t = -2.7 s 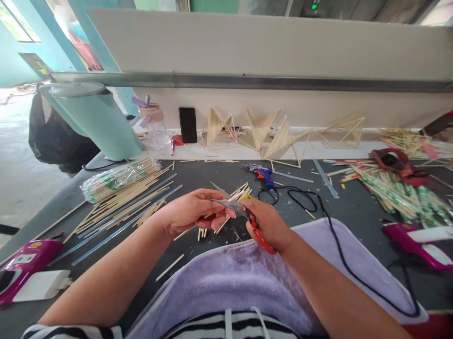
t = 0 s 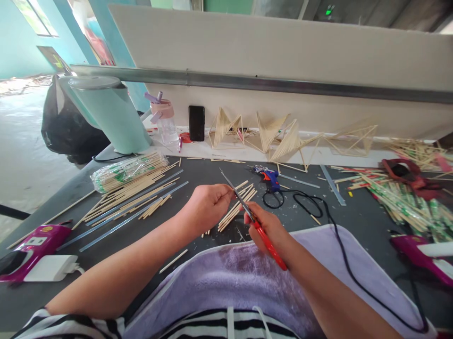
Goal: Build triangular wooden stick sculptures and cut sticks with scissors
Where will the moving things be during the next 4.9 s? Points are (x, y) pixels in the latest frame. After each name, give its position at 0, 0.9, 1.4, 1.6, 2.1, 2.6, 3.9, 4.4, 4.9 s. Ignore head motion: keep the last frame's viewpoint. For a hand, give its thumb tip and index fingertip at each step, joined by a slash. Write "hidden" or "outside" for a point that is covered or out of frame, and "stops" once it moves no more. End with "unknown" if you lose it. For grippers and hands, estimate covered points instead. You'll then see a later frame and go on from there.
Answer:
long wooden stick: hidden (212, 212) (210, 217) (209, 219) (207, 224) hidden hidden (206, 222) (231, 192)
left hand: (231, 195)/(232, 209) (238, 194)/(241, 205) (232, 196)/(231, 213) (234, 197)/(230, 213) (241, 193)/(243, 207) (234, 197)/(235, 210) (232, 197)/(230, 213) (238, 194)/(240, 206) (234, 197)/(228, 213)

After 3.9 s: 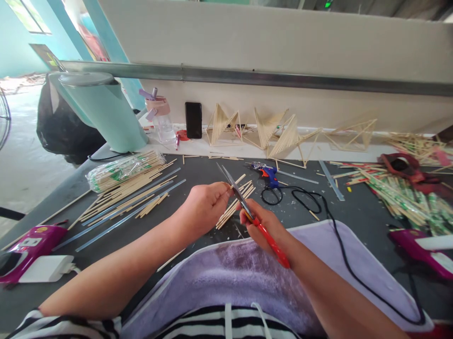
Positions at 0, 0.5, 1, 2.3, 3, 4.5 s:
red and yellow scissors: (252, 216) (252, 216) (252, 217) hidden (206, 182) (210, 185)
long wooden stick: hidden (202, 220) (227, 189) (182, 138) (189, 152) hidden
left hand: (228, 194)/(226, 210) (234, 191)/(236, 203) (230, 194)/(225, 210) (183, 153)/(191, 160) (189, 159)/(191, 172) (201, 183)/(200, 185)

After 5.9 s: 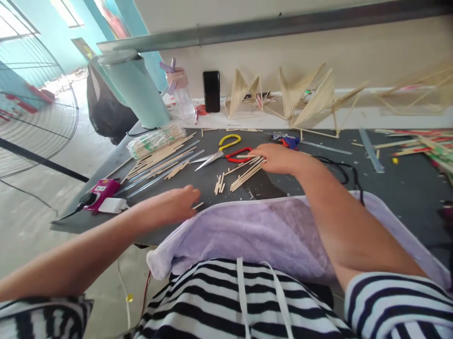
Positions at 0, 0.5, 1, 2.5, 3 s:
purple towel: (273, 235) (273, 235) (273, 235) (265, 231) (266, 221)
short wooden stick: (197, 205) (225, 191) (228, 187) stops
left hand: (195, 209)/(197, 204) (214, 192)/(221, 191) (196, 175)/(199, 174) (195, 171)/(197, 156) (219, 175)/(217, 175)
right hand: (260, 163)/(246, 161) (263, 168)/(251, 162) (259, 170)/(255, 168) stops

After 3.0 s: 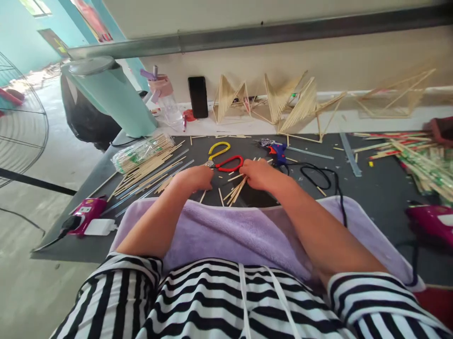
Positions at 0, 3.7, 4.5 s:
bundle of cut wooden sticks: (239, 186) (307, 198) (287, 156)
left hand: (210, 188)/(208, 187) (218, 195)/(220, 189) (237, 143)/(246, 138)
right hand: (249, 176)/(244, 177) (311, 211)/(309, 207) (268, 158)/(262, 159)

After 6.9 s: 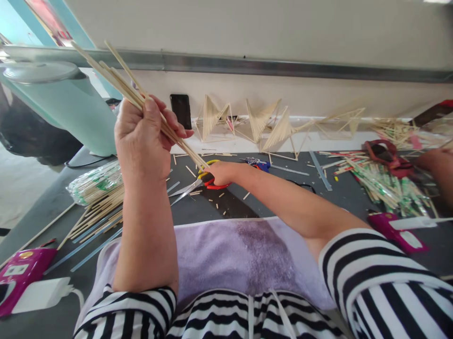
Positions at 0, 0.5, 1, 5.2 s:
red and yellow scissors: (204, 181) (257, 170) (210, 183) (212, 188)
bundle of cut wooden sticks: (145, 106) (196, 115) (229, 134) (205, 178)
purple towel: (237, 256) (237, 256) (237, 256) (257, 264)
left hand: (151, 101)/(160, 105) (206, 117)/(212, 120) (234, 146)/(230, 154) (213, 185)/(204, 184)
right hand: (215, 184)/(206, 177) (257, 186)/(256, 185) (214, 190)/(213, 181) (144, 329)/outside

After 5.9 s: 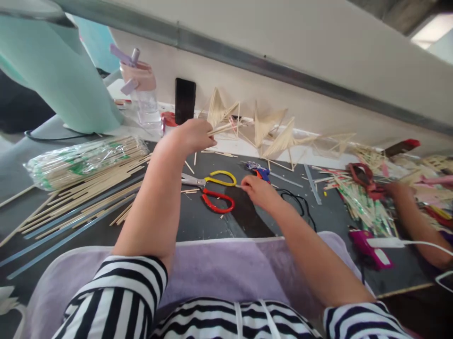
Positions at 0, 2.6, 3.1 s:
bundle of cut wooden sticks: (211, 131) hidden (205, 104)
right hand: (243, 186)/(242, 188) (199, 173)/(193, 170) (241, 176)/(237, 172)

